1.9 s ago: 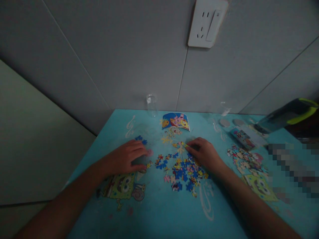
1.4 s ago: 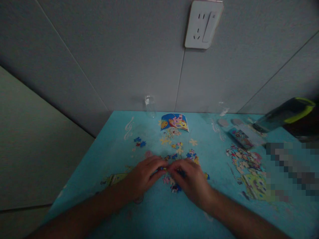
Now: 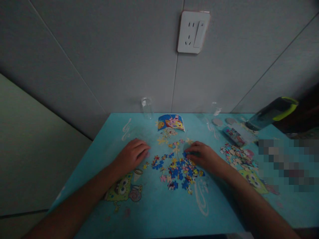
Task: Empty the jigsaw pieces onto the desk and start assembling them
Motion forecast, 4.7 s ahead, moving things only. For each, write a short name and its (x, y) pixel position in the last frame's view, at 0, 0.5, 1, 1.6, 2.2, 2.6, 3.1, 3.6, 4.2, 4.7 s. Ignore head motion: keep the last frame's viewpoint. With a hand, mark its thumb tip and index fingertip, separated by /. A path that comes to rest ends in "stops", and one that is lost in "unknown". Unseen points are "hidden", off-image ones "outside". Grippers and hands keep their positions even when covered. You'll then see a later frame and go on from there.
yellow and blue jigsaw piece: hidden (160, 159) (141, 143) (142, 141) hidden hidden hidden hidden hidden hidden
blue patterned jigsaw piece: hidden hidden hidden hidden hidden hidden (192, 158) (184, 154) (182, 157) hidden
left hand: (147, 151)/(150, 150) (160, 163)/(162, 159) (142, 148)/(145, 148) (147, 170)/(149, 166) (144, 152)/(148, 148) (154, 174)/(161, 155) (181, 174)/(190, 156) (176, 165)/(183, 155) (181, 164)/(183, 155) (158, 147)/(161, 142)
right hand: (188, 157)/(185, 154) (180, 157)/(180, 153) (176, 167)/(170, 165) (177, 165)/(172, 165) (195, 157)/(190, 155) (192, 161)/(189, 157) (193, 161)/(193, 159) (188, 155)/(184, 154) (184, 158)/(182, 153) (190, 152)/(186, 151)

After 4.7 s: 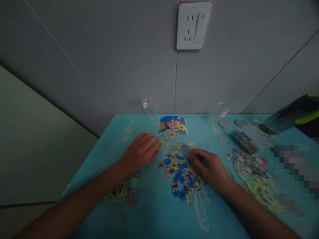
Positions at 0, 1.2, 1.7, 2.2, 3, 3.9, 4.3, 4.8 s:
yellow-orange jigsaw piece: hidden (192, 167) (172, 170) (168, 180) (143, 143) (142, 144) hidden hidden
left hand: (158, 150)/(161, 145) (147, 154)/(152, 151) (164, 181)/(170, 171) (164, 183)/(170, 178) (143, 148)/(146, 144) (155, 163)/(156, 164) (142, 147)/(143, 147) (162, 171)/(164, 169)
right hand: (192, 158)/(188, 156) (195, 168)/(194, 168) (178, 175)/(175, 159) (173, 183)/(169, 170) (178, 171)/(174, 166) (174, 174)/(169, 168) (172, 165)/(168, 160) (167, 173)/(165, 171)

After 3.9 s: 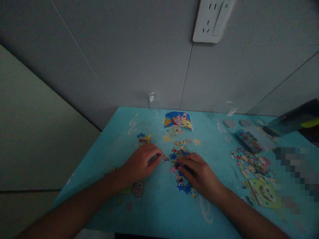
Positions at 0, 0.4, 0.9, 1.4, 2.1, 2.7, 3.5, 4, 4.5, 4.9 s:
blue patterned jigsaw piece: hidden hidden (171, 162) (148, 141) hidden hidden hidden hidden hidden hidden
left hand: (161, 157)/(162, 157) (147, 140)/(148, 140) (168, 165)/(170, 163) (147, 141)/(149, 138) (166, 162)/(166, 155) (168, 165)/(170, 155) (163, 162)/(166, 151) (168, 171)/(179, 156) (167, 160)/(172, 157) (167, 160)/(168, 157)
right hand: (180, 168)/(175, 163) (177, 160)/(173, 155) (173, 167)/(171, 165) (174, 163)/(169, 153) (174, 161)/(170, 155) (172, 163)/(170, 163) (171, 164)/(173, 164) (191, 143)/(189, 139) (187, 149)/(187, 152) (188, 153)/(186, 152)

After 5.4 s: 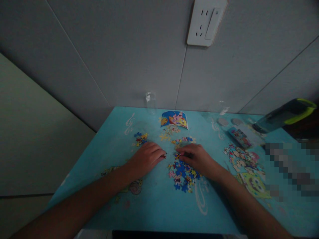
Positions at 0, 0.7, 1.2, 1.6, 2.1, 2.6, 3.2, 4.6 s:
orange patterned jigsaw piece: hidden hidden (177, 157) (170, 156) (186, 141) (186, 140) (186, 140) hidden
left hand: (165, 159)/(166, 156) (165, 159)/(166, 156) (166, 159)/(166, 156) (168, 159)/(170, 153) (170, 170)/(177, 163) (170, 171)/(178, 165) (165, 170)/(168, 165) (167, 169)/(174, 167)
right hand: (180, 157)/(176, 152) (178, 158)/(176, 157) (178, 160)/(177, 156) (171, 160)/(169, 156) (188, 144)/(187, 140) (190, 160)/(186, 158) (196, 157)/(191, 156) (195, 158)/(193, 158)

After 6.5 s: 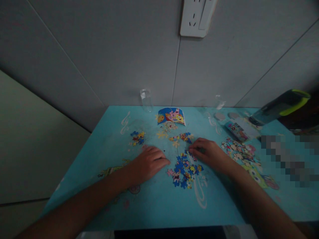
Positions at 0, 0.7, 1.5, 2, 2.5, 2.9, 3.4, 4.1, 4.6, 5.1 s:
blue and pink jigsaw piece: hidden hidden (186, 156) (171, 162) (167, 158) (149, 140) stops
left hand: (165, 166)/(170, 164) (165, 166)/(169, 164) (165, 165)/(168, 164) (169, 165)/(169, 162) (165, 161)/(166, 158) (147, 142)/(149, 138) (147, 142)/(150, 138) (149, 143)/(152, 141) (165, 161)/(170, 154) (169, 168)/(176, 160)
right hand: (191, 151)/(188, 151) (189, 160)/(187, 156) (187, 160)/(184, 158) (173, 165)/(174, 162) (178, 159)/(170, 155) (181, 170)/(175, 161) (181, 161)/(180, 162) (182, 162)/(178, 160) (192, 141)/(190, 140) (197, 160)/(196, 155)

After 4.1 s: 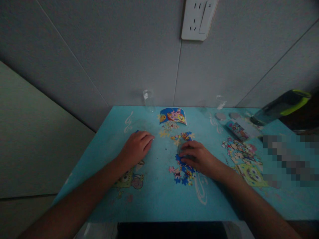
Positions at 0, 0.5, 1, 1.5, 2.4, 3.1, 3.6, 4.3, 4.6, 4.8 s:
pink and white jigsaw piece: hidden (196, 157) (196, 157) (192, 155) (194, 143) hidden hidden hidden hidden hidden
left hand: (151, 142)/(155, 139) (167, 158)/(172, 152) (171, 165)/(178, 158) (169, 164)/(176, 156) (166, 160)/(170, 154) (172, 173)/(173, 169) (172, 172)/(173, 169) (173, 173)/(173, 170) (172, 172)/(174, 168) (171, 170)/(174, 165)
right hand: (183, 160)/(179, 158) (193, 140)/(191, 139) (198, 158)/(197, 154) (195, 157)/(192, 155) (197, 149)/(195, 147) (182, 167)/(178, 159) (184, 164)/(180, 161) (183, 163)/(183, 162) (180, 163)/(175, 158) (181, 163)/(180, 161)

